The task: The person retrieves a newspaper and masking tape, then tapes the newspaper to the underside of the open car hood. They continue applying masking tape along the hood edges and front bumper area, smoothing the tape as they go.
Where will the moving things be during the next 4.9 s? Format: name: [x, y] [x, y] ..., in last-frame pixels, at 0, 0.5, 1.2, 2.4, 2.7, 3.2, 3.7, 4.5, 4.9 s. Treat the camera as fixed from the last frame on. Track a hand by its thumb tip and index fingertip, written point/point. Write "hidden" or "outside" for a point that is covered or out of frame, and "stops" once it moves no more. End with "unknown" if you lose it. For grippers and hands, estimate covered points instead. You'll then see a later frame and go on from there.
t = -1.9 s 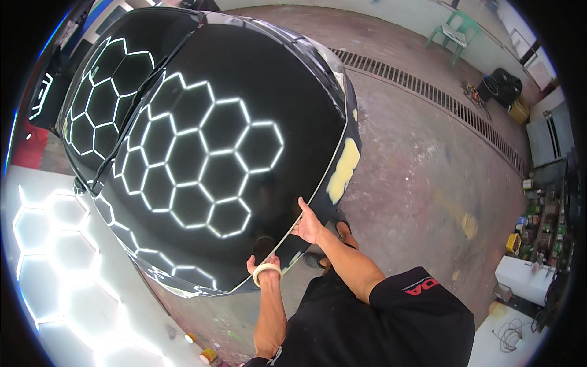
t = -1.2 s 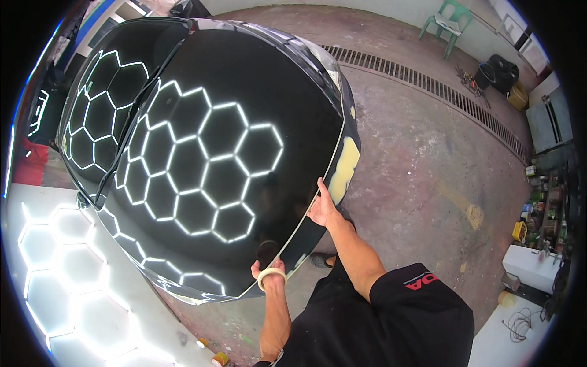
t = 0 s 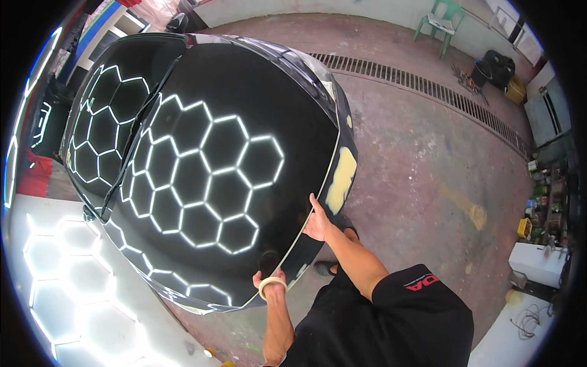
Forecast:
black car hood: [228, 161] [227, 158] [236, 168] [237, 172] [236, 168] [235, 167] [236, 165] [229, 168] [229, 166]
masking tape roll: [272, 286] [272, 285] [271, 287] [271, 289] [270, 289] [271, 287] [271, 291] [262, 296] [260, 293]
left hand: [257, 270]/[267, 266] [257, 270]/[266, 265] [258, 270]/[267, 265] [256, 270]/[265, 264] [255, 271]/[265, 265] [257, 270]/[265, 264] [255, 272]/[265, 265] [243, 276]/[252, 264] [242, 274]/[254, 267]
right hand: [313, 194]/[291, 208] [295, 224]/[294, 226] [299, 234]/[296, 226] [298, 235]/[297, 225] [297, 234]/[296, 223] [297, 233]/[295, 224] [296, 230]/[295, 221] [307, 221]/[304, 215] [300, 198]/[295, 203]

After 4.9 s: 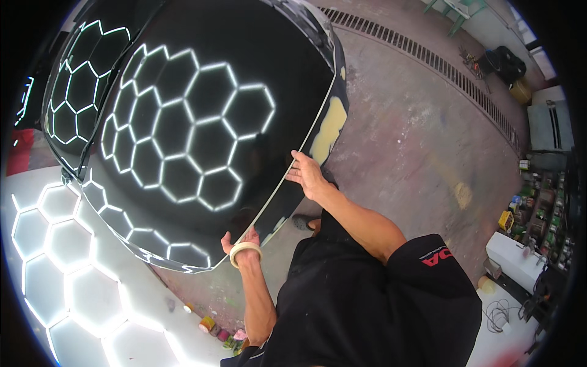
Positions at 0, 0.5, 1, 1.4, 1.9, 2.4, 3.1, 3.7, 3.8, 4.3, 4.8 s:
black car hood: [217, 115] [216, 113] [193, 125] stops
masking tape roll: [245, 252] [230, 258] [244, 269] [267, 295] [270, 251] [254, 250] [295, 261] [341, 135] [347, 98] [331, 14] outside
left hand: [226, 231]/[239, 223] [209, 234]/[223, 226] [228, 247]/[244, 250] [257, 275]/[265, 274] [255, 235]/[258, 232] [237, 242]/[236, 241] [287, 247]/[289, 249] [364, 122]/[356, 131] [378, 87]/[368, 99] [355, 5]/[345, 15] outside
right hand: [293, 152]/[286, 157] [266, 144]/[273, 152] [310, 152]/[318, 160] [366, 209]/[371, 213] [299, 164]/[302, 162] [305, 150]/[307, 149] [410, 169]/[408, 172] [436, 107]/[431, 112] [442, 95]/[438, 100] [422, 57]/[423, 64] outside

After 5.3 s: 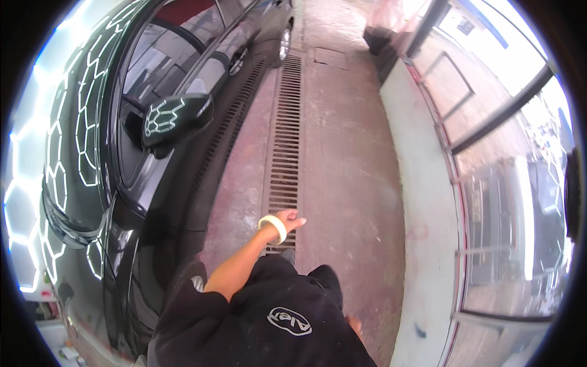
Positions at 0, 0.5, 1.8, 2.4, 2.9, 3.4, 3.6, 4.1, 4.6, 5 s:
black car door: [188, 106] [188, 106] [271, 135] [293, 227] [255, 182] [243, 176] [241, 183] [305, 215] [186, 115] [170, 123]
masking tape roll: [272, 228] [268, 100] hidden [388, 108] hidden hidden hidden [383, 93] [320, 37] [332, 54]
left hand: [305, 222]/[296, 212] [283, 83]/[269, 84] [332, 94]/[324, 103] [402, 115]/[404, 127] [379, 89]/[392, 96] [374, 78]/[388, 82] [381, 88]/[395, 94] [393, 99]/[406, 107] [309, 31]/[307, 31] [306, 43]/[302, 48]
right hand: [352, 311]/[347, 311] [388, 200]/[387, 204] [330, 10]/[314, 7] [232, 112]/[238, 122] [156, 182]/[159, 191] [169, 178]/[173, 185] [164, 179]/[167, 185] [247, 136]/[249, 138] [267, 76]/[263, 80] [271, 75]/[268, 78]

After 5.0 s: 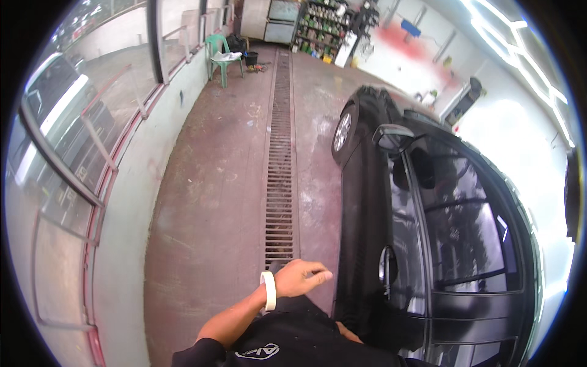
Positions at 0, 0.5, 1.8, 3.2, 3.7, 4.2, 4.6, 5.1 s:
black car hood: [399, 97] [399, 97] [399, 97] [399, 97] [422, 124] [424, 118] [421, 114] [420, 114]
masking tape roll: [268, 291] [218, 209] [279, 75] [413, 92] [427, 108] [431, 110] stops
left hand: [328, 277]/[327, 276] [240, 198]/[234, 202] [288, 80]/[285, 81] [420, 95]/[419, 97] [431, 110]/[429, 113] stops
right hand: [326, 322]/[326, 324] [322, 235]/[321, 240] [346, 85]/[344, 90] [405, 95]/[400, 97] [403, 91]/[398, 95] [407, 90]/[407, 95] [409, 89]/[413, 95] [408, 88]/[412, 96]

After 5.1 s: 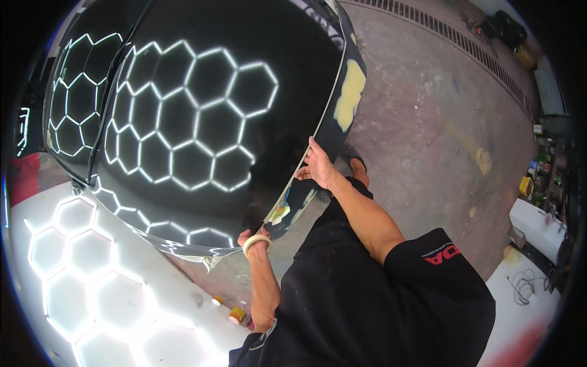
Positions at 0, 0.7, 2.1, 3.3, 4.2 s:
black car hood: [220, 110] [219, 108] [213, 125] [215, 118] [227, 109]
masking tape roll: [257, 243] [256, 241] [250, 291] [283, 242] [290, 226]
left hand: [248, 229]/[255, 228] [246, 228]/[255, 226] [228, 272]/[233, 261] [243, 238]/[244, 231] [257, 228]/[255, 215]
right hand: [314, 135]/[292, 149] [313, 131]/[295, 148] [289, 139]/[279, 152] [323, 81]/[309, 94] [346, 59]/[333, 75]

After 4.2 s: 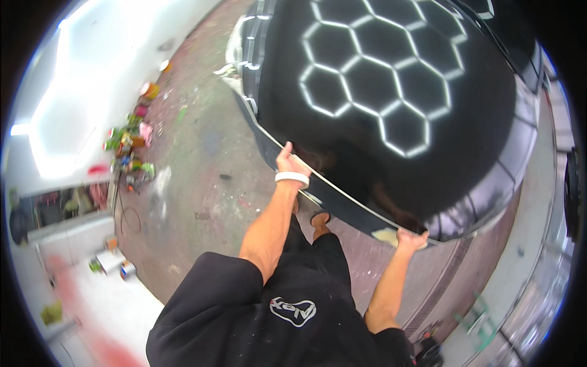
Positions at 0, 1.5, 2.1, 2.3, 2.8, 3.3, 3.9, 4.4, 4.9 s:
black car hood: [390, 101] [388, 92] [390, 87] [362, 85] [377, 99] [396, 109] [401, 112] [391, 91] [355, 68]
masking tape roll: [292, 179] [283, 169] [252, 122] [262, 151] [288, 185] [287, 165] [286, 160] [291, 168] [312, 176]
left hand: [286, 141]/[301, 139] [276, 139]/[275, 141] [247, 99]/[243, 103] [261, 118]/[264, 130] [290, 147]/[302, 151] [285, 133]/[304, 139] [291, 131]/[307, 138] [291, 133]/[304, 138] [299, 131]/[315, 151]
right hand: [430, 230]/[418, 217] [436, 232]/[428, 229] [442, 231]/[433, 229] [436, 232]/[425, 229] [430, 238]/[415, 230] [377, 217]/[367, 205] [379, 212]/[365, 201] [390, 220]/[380, 208] [408, 197]/[383, 185]

